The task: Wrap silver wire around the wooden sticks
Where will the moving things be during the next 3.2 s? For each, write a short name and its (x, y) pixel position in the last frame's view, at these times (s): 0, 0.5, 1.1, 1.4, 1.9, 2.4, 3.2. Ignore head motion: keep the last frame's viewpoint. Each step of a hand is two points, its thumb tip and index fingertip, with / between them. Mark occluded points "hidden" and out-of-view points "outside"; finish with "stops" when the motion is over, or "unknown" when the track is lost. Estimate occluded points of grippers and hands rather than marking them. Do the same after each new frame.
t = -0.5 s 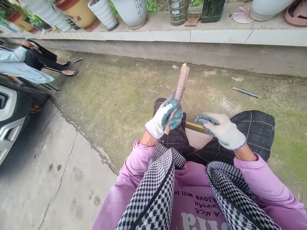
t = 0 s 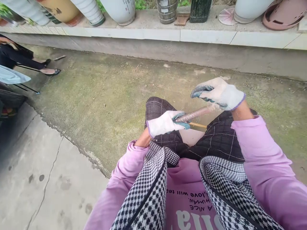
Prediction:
wire-wrapped wooden stick: (191, 116) (186, 115) (179, 104) (169, 98) (169, 98) (170, 97) (171, 108)
left hand: (192, 128)/(183, 124) (178, 121)/(179, 119) (181, 113)/(176, 111) (181, 105)/(181, 100) (185, 106)/(177, 109) (186, 106)/(178, 109) (186, 114)/(179, 112)
right hand: (192, 96)/(193, 98) (195, 115)/(194, 117) (188, 120)/(187, 122) (192, 111)/(189, 114) (201, 99)/(198, 99) (207, 100)/(203, 99) (184, 121)/(184, 123)

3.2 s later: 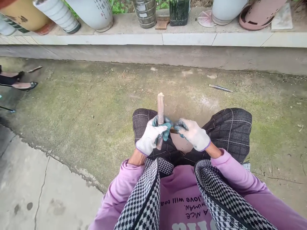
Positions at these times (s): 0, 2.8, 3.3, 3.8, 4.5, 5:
wire-wrapped wooden stick: (160, 120) hidden hidden (207, 129) (171, 100) (166, 102)
thin silver wire strand: hidden (188, 86) (185, 84) (185, 83) (185, 86) (183, 116)
right hand: (177, 128)/(176, 131) (179, 93)/(182, 92) (190, 88)/(190, 85) (188, 82)/(190, 81) (184, 92)/(182, 97) (189, 122)/(183, 122)

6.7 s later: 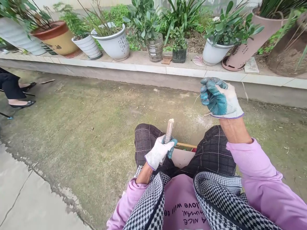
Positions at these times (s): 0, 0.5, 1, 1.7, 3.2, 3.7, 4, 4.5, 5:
wire-wrapped wooden stick: (168, 136) (169, 142) (166, 145) (166, 143) (141, 114) (141, 109) (137, 109) (153, 110) (163, 114)
thin silver wire strand: (198, 98) (203, 94) (220, 80) (270, 45) (159, 113) (165, 115) (163, 117) (172, 120) (179, 118)
left hand: (180, 140)/(172, 142) (179, 146)/(173, 149) (178, 145)/(170, 149) (176, 144)/(170, 146) (152, 99)/(152, 106) (156, 106)/(151, 104) (154, 108)/(151, 105) (171, 115)/(166, 112) (180, 120)/(175, 120)
right hand: (202, 82)/(201, 83) (217, 71)/(215, 68) (250, 46)/(249, 48) outside (159, 117)/(159, 115) unknown

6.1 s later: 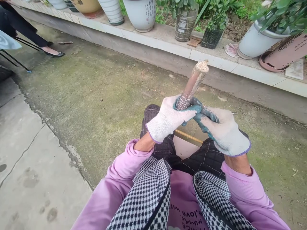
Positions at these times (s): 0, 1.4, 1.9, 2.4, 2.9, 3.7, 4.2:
wire-wrapped wooden stick: (185, 99) (190, 101) (189, 103) (180, 98) (194, 104) (182, 106) (183, 108)
thin silver wire strand: (200, 113) (199, 113) (204, 119) (199, 106) (199, 114) (200, 109) (202, 112)
left hand: (204, 109)/(197, 106) (196, 112)/(189, 109) (203, 122)/(196, 118) (208, 105)/(195, 108) (194, 112)/(190, 109) (208, 102)/(189, 112) (205, 97)/(188, 111)
right hand: (194, 116)/(204, 126) (206, 115)/(206, 118) (201, 112)/(206, 112) (199, 112)/(198, 111) (202, 117)/(198, 117) (198, 108)/(199, 109) unknown

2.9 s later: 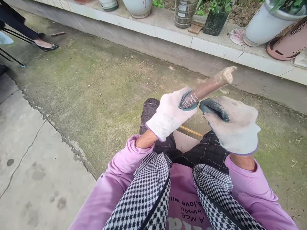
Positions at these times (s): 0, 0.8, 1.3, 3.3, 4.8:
wire-wrapped wooden stick: (194, 97) (182, 99) (183, 101) (187, 94) (194, 103)
thin silver wire strand: (200, 107) (201, 103) (203, 105) (201, 108) (201, 117)
left hand: (195, 106)/(190, 102) (210, 94)/(189, 105) (207, 89)/(188, 104) (203, 106)/(196, 104) (195, 110)/(193, 106)
right hand: (203, 110)/(199, 110) (199, 101)/(200, 103) unknown

